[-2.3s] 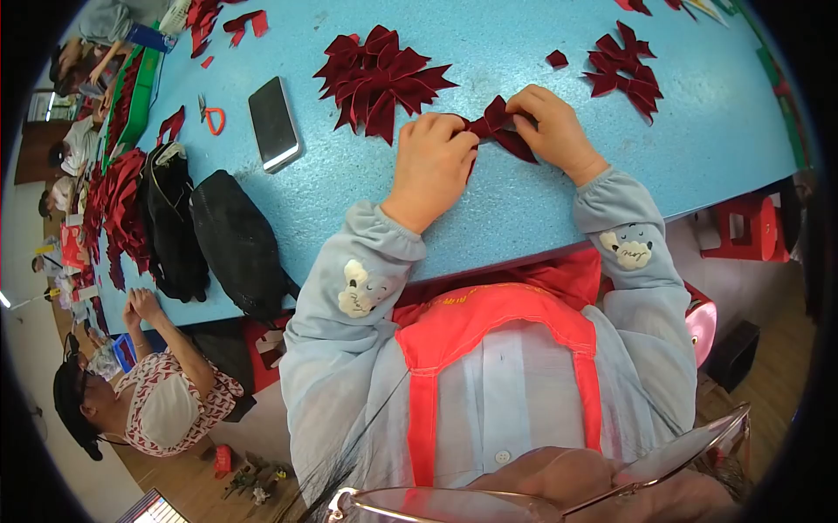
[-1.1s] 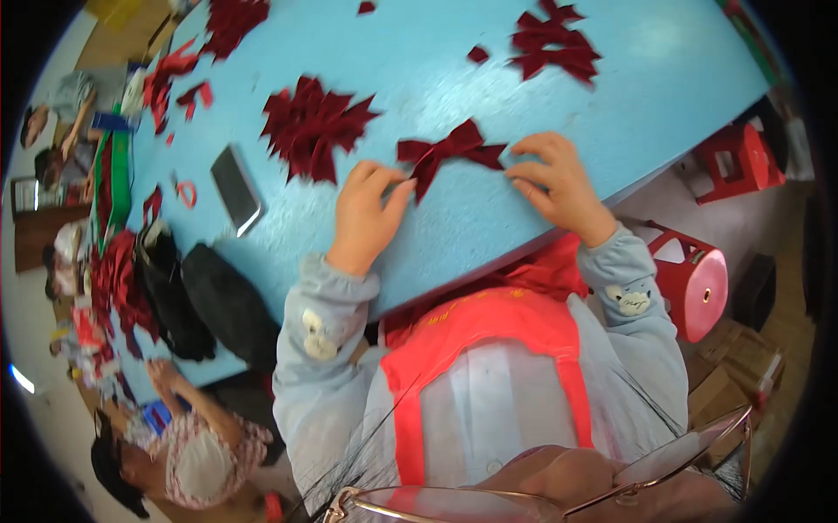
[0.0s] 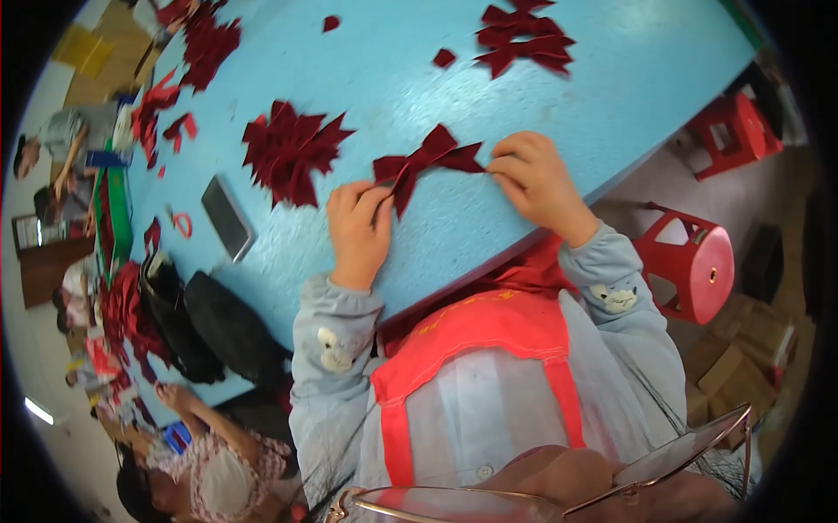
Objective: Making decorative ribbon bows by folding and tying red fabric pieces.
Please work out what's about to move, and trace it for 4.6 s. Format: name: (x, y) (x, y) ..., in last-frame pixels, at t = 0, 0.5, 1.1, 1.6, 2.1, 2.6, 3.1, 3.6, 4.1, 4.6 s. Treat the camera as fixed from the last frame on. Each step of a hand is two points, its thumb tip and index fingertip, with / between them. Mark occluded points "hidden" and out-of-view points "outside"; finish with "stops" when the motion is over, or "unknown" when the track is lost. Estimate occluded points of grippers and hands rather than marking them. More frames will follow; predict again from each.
dark red velvet ribbon bow: (418, 161) (418, 159) (437, 155) (439, 144) (443, 140) (445, 145) (446, 146) (452, 144) (456, 144) (466, 113)
left hand: (388, 201)/(386, 192) (398, 183)/(387, 168) (407, 174)/(394, 152) (387, 163)/(388, 146) (444, 152)/(438, 139) (435, 144)/(444, 142) (440, 145)/(446, 143) (449, 144)/(452, 143) (449, 144)/(460, 144) (406, 133)/(411, 113)
right hand: (505, 177)/(500, 169) (507, 163)/(498, 152) (456, 132)/(446, 119) (458, 117)/(452, 116) (454, 120)/(446, 118) (455, 122)/(439, 108) (452, 125)/(439, 114) (448, 120)/(432, 111) (450, 123)/(440, 120) (474, 84)/(469, 87)

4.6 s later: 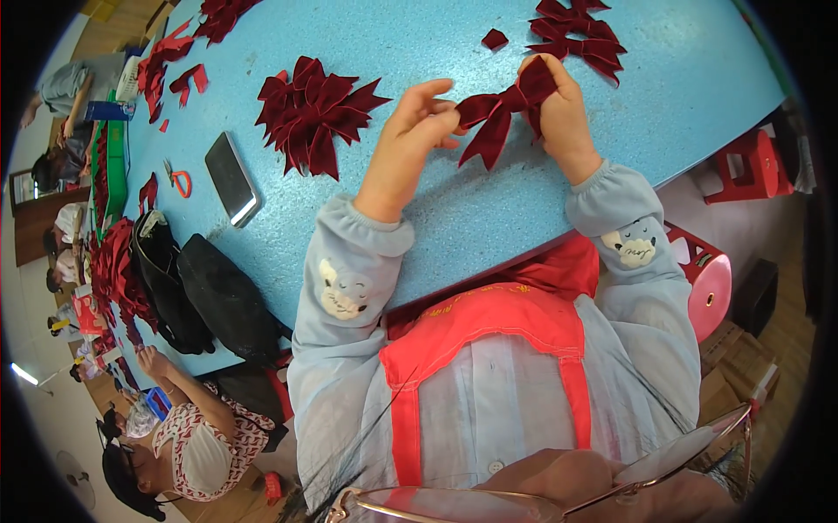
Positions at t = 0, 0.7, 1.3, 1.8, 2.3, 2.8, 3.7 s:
dark red velvet ribbon bow: (511, 101) (508, 114) (505, 113) (492, 110) (489, 109) (502, 113) (482, 109)
left hand: (454, 112)/(458, 91) (478, 131)/(475, 100) (484, 123)/(496, 107) (471, 110)/(480, 105) (473, 108)/(486, 101) (434, 117)/(443, 101) (481, 132)/(472, 122)
right hand: (528, 73)/(522, 75) (531, 79)/(528, 79) (524, 86)/(520, 82) (504, 92)/(492, 95) (506, 90)/(492, 91) (522, 104)/(521, 103) (498, 119)/(495, 100)

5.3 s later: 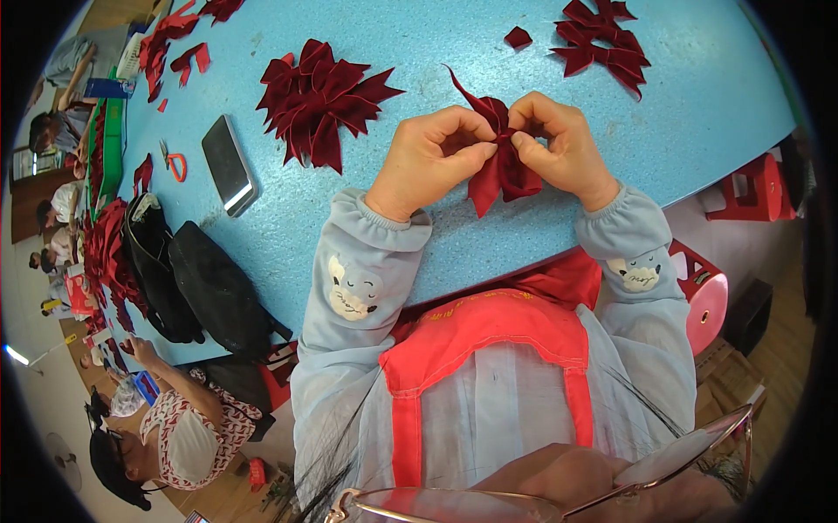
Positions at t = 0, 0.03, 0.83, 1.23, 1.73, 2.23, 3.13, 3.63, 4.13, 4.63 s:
dark red velvet ribbon bow: (504, 137) (505, 136) (498, 127) (501, 116) (501, 123) (489, 115) (499, 116) (486, 103) (475, 96) (503, 116)
left hand: (492, 151)/(492, 135) (493, 150)/(493, 135) (494, 141)/(488, 127) (488, 135)/(489, 109) (490, 138)/(497, 111) (470, 129)/(482, 104) (471, 116)/(483, 112) (459, 111)/(477, 104) (455, 106)/(469, 100) (488, 132)/(485, 113)
right hand: (520, 138)/(520, 130) (520, 137)/(520, 129) (517, 128)/(518, 117) (517, 118)/(515, 107) (521, 122)/(517, 112) (527, 126)/(512, 107) (522, 108)/(503, 99) (538, 91)/(505, 78) (527, 125)/(496, 63) (518, 142)/(511, 98)

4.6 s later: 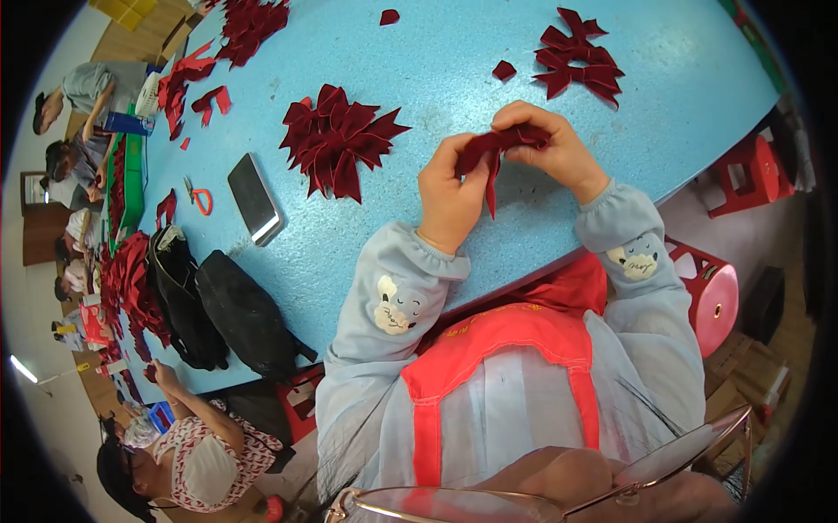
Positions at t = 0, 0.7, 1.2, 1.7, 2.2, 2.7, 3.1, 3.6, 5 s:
dark red velvet ribbon bow: (495, 141) (493, 143) (496, 133) (495, 136) (500, 141) (498, 138) (493, 139) (488, 138) (469, 127)
left hand: (484, 156)/(480, 140) (483, 180)/(485, 165) (477, 159)/(473, 144) (494, 159)/(488, 155) (497, 161)/(493, 157) (494, 162)/(492, 157) (480, 149)/(471, 127) (473, 145)/(484, 126) (453, 136)/(455, 126)
right hand: (511, 162)/(500, 124) (552, 163)/(550, 133) (518, 140)/(518, 126) (508, 143)/(510, 127) (511, 145)/(514, 132) (511, 142)/(512, 128) (511, 142)/(507, 126) (516, 134)/(508, 114) (543, 101)/(530, 82)

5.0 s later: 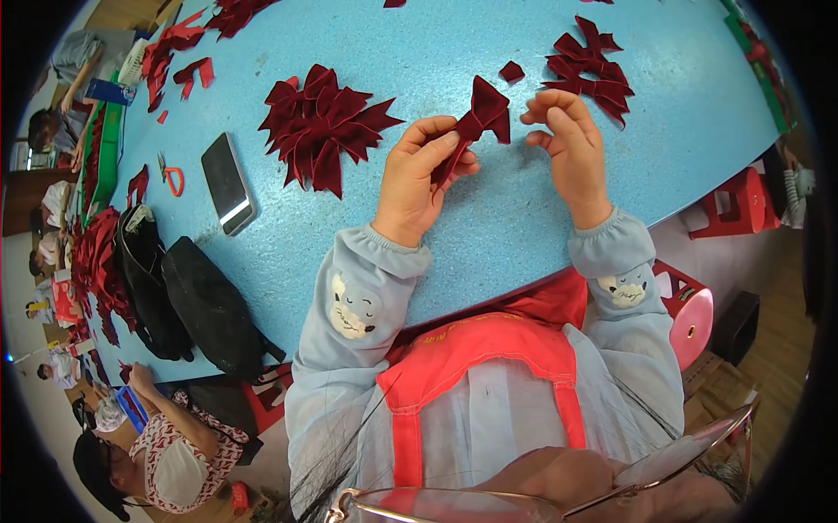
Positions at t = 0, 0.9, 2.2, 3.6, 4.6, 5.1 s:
dark red velvet ribbon bow: (470, 128) (493, 144) (498, 161) (502, 172) (491, 141) (485, 130)
left hand: (452, 136)/(455, 125) (480, 153)/(482, 132) (486, 179)/(484, 170) (480, 174)/(478, 175) (469, 141)/(486, 138) (460, 144)/(471, 132)
right hand: (555, 111)/(543, 89) (512, 147)/(502, 124) (511, 155)/(502, 148) (517, 162)/(510, 160) (513, 125)/(503, 117) (532, 106)/(514, 91)

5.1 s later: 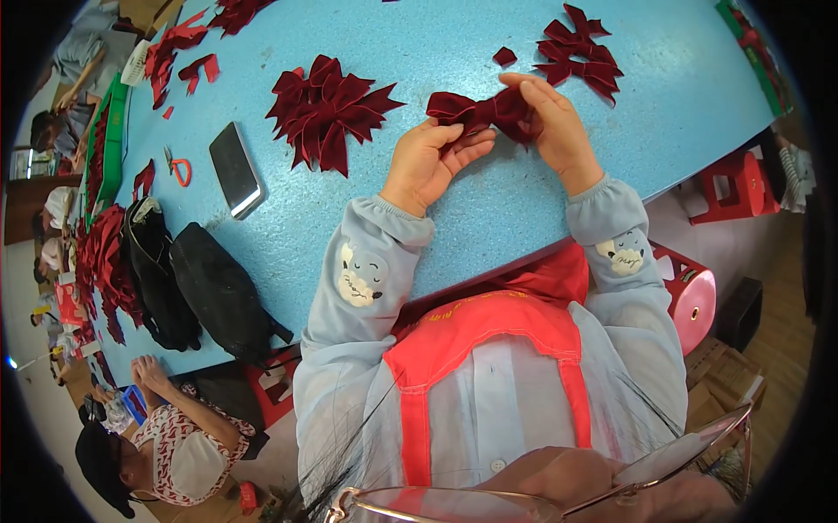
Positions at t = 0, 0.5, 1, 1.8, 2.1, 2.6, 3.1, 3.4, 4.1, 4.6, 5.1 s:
dark red velvet ribbon bow: (483, 112) (471, 102) (476, 104) (479, 129) (480, 129) (490, 118) (499, 112) (493, 117) (487, 132) (490, 133) (482, 130)
left hand: (461, 125)/(470, 115) (452, 120)/(463, 103) (458, 121)/(464, 99) (463, 119)/(472, 119) (457, 115)/(466, 113) (463, 108)/(475, 111) (459, 122)/(476, 119) (467, 123)/(476, 116) (479, 129)/(480, 120) (481, 128)/(491, 129) (449, 110)/(470, 127)
right hand: (527, 89)/(510, 76) (517, 107)/(502, 86) (527, 92)/(508, 76) (497, 134)/(487, 116) (495, 130)/(487, 113) (502, 120)/(499, 109) (516, 107)/(508, 105) (509, 109)/(503, 102) (505, 107)/(490, 110) (513, 100)/(496, 106) (512, 102)/(492, 93)

